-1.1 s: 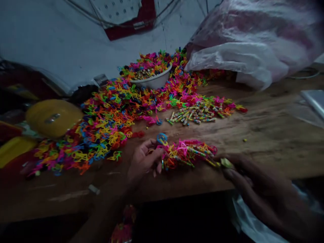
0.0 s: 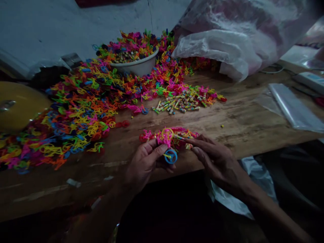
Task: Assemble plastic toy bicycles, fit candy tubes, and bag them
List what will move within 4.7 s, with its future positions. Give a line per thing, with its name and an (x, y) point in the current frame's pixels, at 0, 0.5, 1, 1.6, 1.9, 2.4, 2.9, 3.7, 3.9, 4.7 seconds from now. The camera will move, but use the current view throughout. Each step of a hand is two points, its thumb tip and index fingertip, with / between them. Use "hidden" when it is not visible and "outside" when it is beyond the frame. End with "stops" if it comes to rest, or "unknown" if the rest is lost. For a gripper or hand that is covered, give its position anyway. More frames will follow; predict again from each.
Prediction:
pink toy bicycle with yellow and blue wheels: (168, 145) (177, 152) (181, 156) (182, 158) (175, 151) (153, 133) (153, 133) hidden hidden hidden
yellow patterned candy tube: (188, 146) (186, 154) (194, 156) (185, 154) (181, 153) (170, 134) hidden hidden hidden hidden
pink toy bicycle with blue wheel: (139, 109) (139, 109) (139, 109) (139, 109) (139, 109) (139, 109) (139, 111) (135, 116) (158, 134) (172, 140)
patterned candy tube: hidden hidden hidden hidden hidden hidden hidden (169, 131) (166, 138) (186, 140)
left hand: (170, 146)/(172, 148) (179, 153)/(183, 154) (181, 157)/(187, 158) (185, 158)/(189, 161) (177, 152)/(173, 155) (144, 133)/(141, 126) (133, 108)/(138, 102) (134, 113)/(133, 116) (156, 135)/(154, 133) (180, 142)/(179, 140)
right hand: (193, 151)/(184, 141) (188, 157)/(184, 153) (193, 161)/(189, 156) (195, 166)/(188, 167) (186, 157)/(179, 150) (168, 133)/(167, 129) (172, 112)/(170, 113) (167, 136)/(161, 126) (172, 143)/(164, 136) (187, 145)/(183, 139)

